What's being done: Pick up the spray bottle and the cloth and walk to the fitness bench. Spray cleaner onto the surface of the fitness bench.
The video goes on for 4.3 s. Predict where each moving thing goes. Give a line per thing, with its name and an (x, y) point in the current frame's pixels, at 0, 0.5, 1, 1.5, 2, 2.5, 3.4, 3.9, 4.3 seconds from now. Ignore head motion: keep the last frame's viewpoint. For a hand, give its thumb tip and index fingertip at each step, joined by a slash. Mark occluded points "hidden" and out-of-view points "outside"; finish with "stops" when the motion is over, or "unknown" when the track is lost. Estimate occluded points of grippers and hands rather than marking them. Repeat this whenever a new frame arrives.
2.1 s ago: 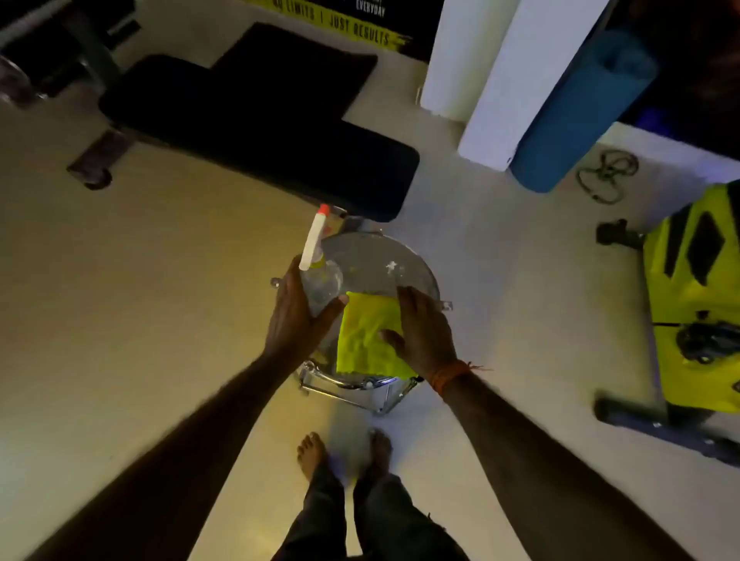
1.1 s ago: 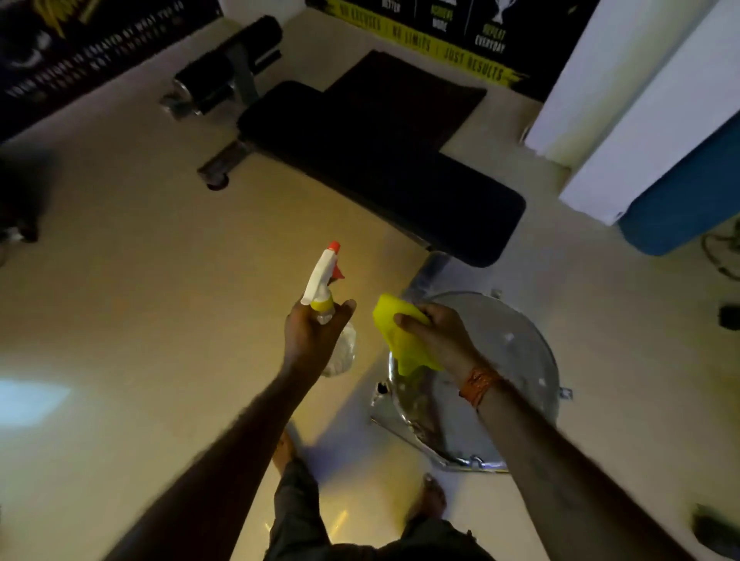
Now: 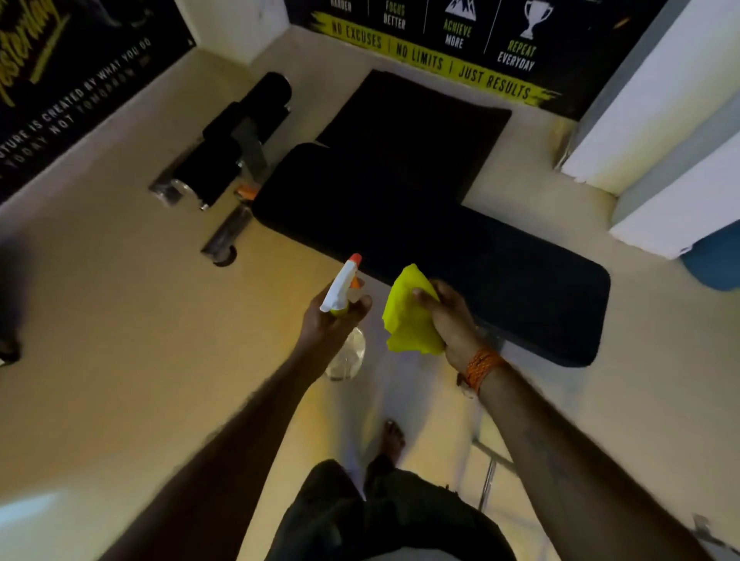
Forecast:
clear spray bottle with white and red trigger: (341, 315) (371, 208) (377, 207) (378, 211) (315, 192) (296, 190) (299, 200) (283, 224) (301, 240)
yellow cleaning cloth: (412, 311) (432, 233) (415, 238) (411, 234) (420, 230) stops
left hand: (370, 298)/(365, 273) (393, 205)/(387, 192) (393, 201)/(388, 193) (394, 204)/(386, 203) (327, 184)/(325, 172) (308, 171)/(304, 179) (304, 183)/(301, 189) (282, 205)/(282, 216) (307, 220)/(302, 225)
right hand: (415, 291)/(413, 291) (440, 220)/(437, 217) (429, 235)/(434, 227) (415, 231)/(426, 214) (333, 202)/(339, 178) (318, 207)/(328, 171) (317, 218)/(319, 185) (315, 226)/(313, 189) (326, 223)/(327, 201)

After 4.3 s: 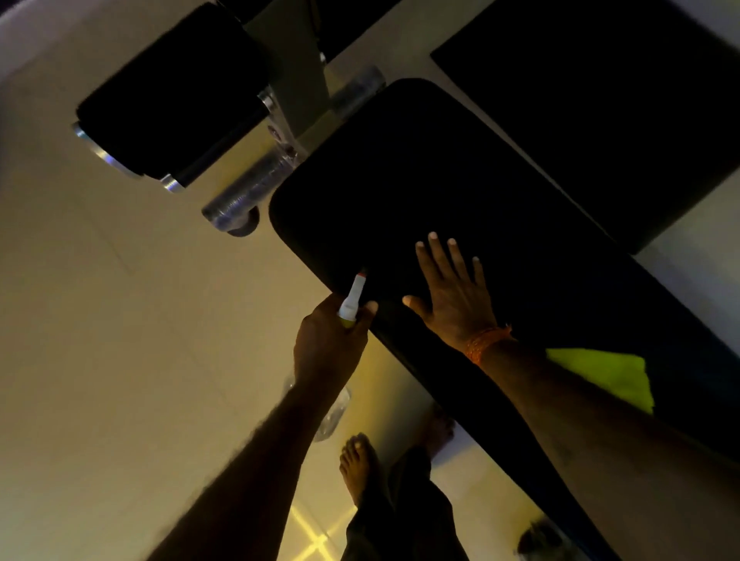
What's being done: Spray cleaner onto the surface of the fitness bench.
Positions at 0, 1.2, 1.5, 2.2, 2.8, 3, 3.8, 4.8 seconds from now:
clear spray bottle with white and red trigger: (342, 341) (459, 289) (493, 289) (465, 313) (422, 366) (406, 389) (472, 370) (664, 385)
yellow cleaning cloth: (608, 376) (608, 376) (608, 376) (608, 376) (608, 376) (608, 376) (604, 396) outside
left hand: (368, 299)/(356, 295) (539, 266)/(512, 261) (588, 275)/(559, 269) (556, 323)/(532, 314) (492, 393)/(468, 378) (474, 413)/(450, 393) (553, 410)/(541, 376) outside
right hand: (406, 294)/(424, 241) (518, 312)/(590, 267) (538, 313)/(623, 287) (516, 345)/(588, 325) (485, 405)/(553, 368) (482, 427)/(536, 384) (536, 417)/(573, 380) outside

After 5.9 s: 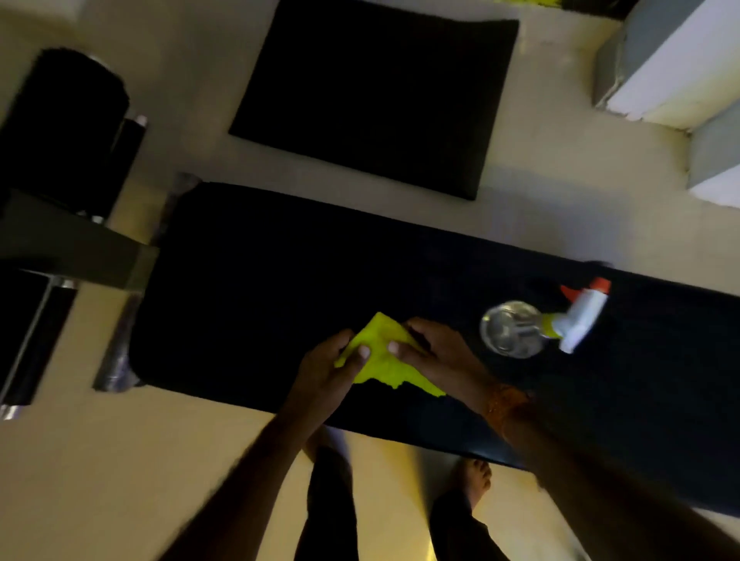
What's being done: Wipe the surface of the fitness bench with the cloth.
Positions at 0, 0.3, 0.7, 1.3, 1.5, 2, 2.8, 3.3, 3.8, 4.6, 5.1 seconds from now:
yellow cleaning cloth: (385, 354) (290, 324) (266, 244) (264, 211) (244, 221) (227, 207) (318, 221) (334, 247) (365, 237) (465, 258) (439, 260)
left hand: (370, 348)/(364, 346) (257, 306)/(259, 296) (224, 239)/(220, 230) (243, 290)/(179, 239) (242, 289)/(175, 241) (239, 287)/(170, 243) (280, 300)/(224, 247) (308, 306)/(259, 250) (336, 311)/(299, 247) (386, 325)/(360, 256) (383, 327)/(358, 256)
right hand: (386, 348)/(398, 349) (292, 300)/(303, 297) (259, 212)/(269, 208) (225, 219)/(231, 186) (219, 244)/(201, 212) (194, 217)/(183, 191) (297, 233)/(289, 200) (320, 265)/(306, 233) (339, 257)/(342, 225) (439, 265)/(456, 238) (416, 273)/(421, 243)

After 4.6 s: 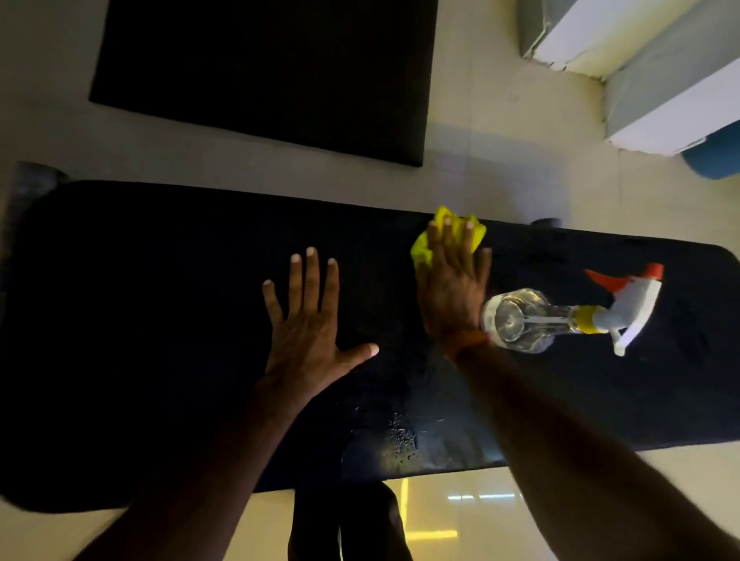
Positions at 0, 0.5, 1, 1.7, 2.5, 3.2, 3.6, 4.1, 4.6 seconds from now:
yellow cleaning cloth: (447, 242) (422, 251) (404, 294) (270, 289) (94, 284) (38, 338) (21, 336) (102, 379) (200, 387)
left hand: (379, 346)/(329, 262) (377, 349)/(326, 262) (342, 377)/(290, 288) (222, 407)/(150, 316) (140, 428)/(34, 370) (136, 437)/(10, 431) (154, 440)/(19, 459) (196, 440)/(44, 460) (184, 434)/(92, 443)
right hand: (427, 258)/(441, 222) (402, 273)/(402, 234) (370, 313)/(376, 272) (249, 318)/(240, 272) (91, 323)/(48, 280) (46, 384)/outside (30, 371)/outside (139, 400)/(74, 406) (226, 433)/(168, 406)

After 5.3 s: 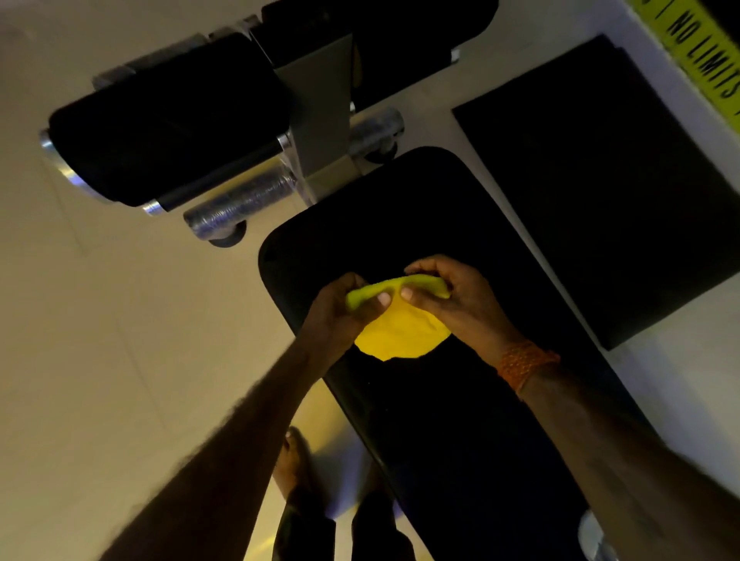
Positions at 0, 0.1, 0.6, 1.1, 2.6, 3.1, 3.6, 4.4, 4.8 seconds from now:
yellow cleaning cloth: (400, 318) (391, 321) (335, 267) (327, 256) (354, 293) (383, 365) (387, 373) (448, 488) (457, 482)
left hand: (395, 295)/(376, 298) (381, 300)/(361, 289) (379, 283)/(366, 239) (356, 255)/(328, 220) (379, 311)/(386, 278) (402, 396)/(422, 363) (403, 397)/(416, 361) (467, 525)/(489, 490) (463, 523)/(493, 492)
right hand: (405, 295)/(408, 280) (398, 302)/(403, 289) (393, 246)/(396, 224) (393, 267)/(396, 232) (422, 342)/(430, 302) (448, 406)/(466, 368) (462, 468)/(484, 428) (505, 560)/(530, 515) (502, 557)/(526, 515)

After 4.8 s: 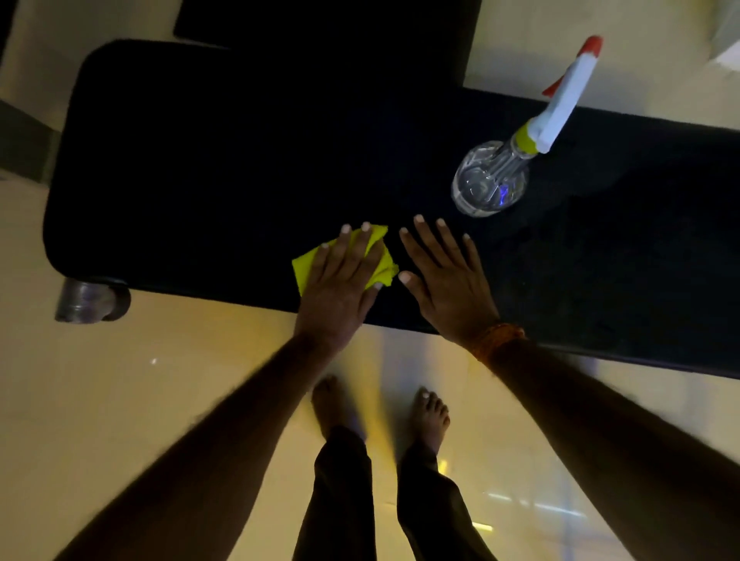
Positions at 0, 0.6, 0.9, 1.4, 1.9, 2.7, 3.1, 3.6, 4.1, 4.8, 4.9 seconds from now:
yellow cleaning cloth: (343, 261) (331, 185) (353, 158) (383, 196) (360, 286) (387, 248) (389, 198) (401, 122) (395, 169) (384, 169) (382, 168)
left hand: (375, 282)/(374, 242) (364, 194)/(362, 154) (379, 164)/(383, 125) (406, 221)/(424, 187) (381, 312)/(394, 276) (406, 273)/(419, 233) (408, 217)/(424, 178) (423, 135)/(434, 94) (419, 183)/(420, 143) (373, 144)/(382, 130) (362, 147)/(363, 123)
right hand: (407, 272)/(410, 233) (406, 247)/(425, 214) (406, 249)/(436, 216) (415, 264)/(446, 232) (426, 281)/(451, 248) (450, 273)/(465, 240) (436, 258)/(464, 231) (425, 234)/(470, 221) (429, 239)/(469, 220) (408, 161)/(393, 163) (406, 166)/(414, 166)

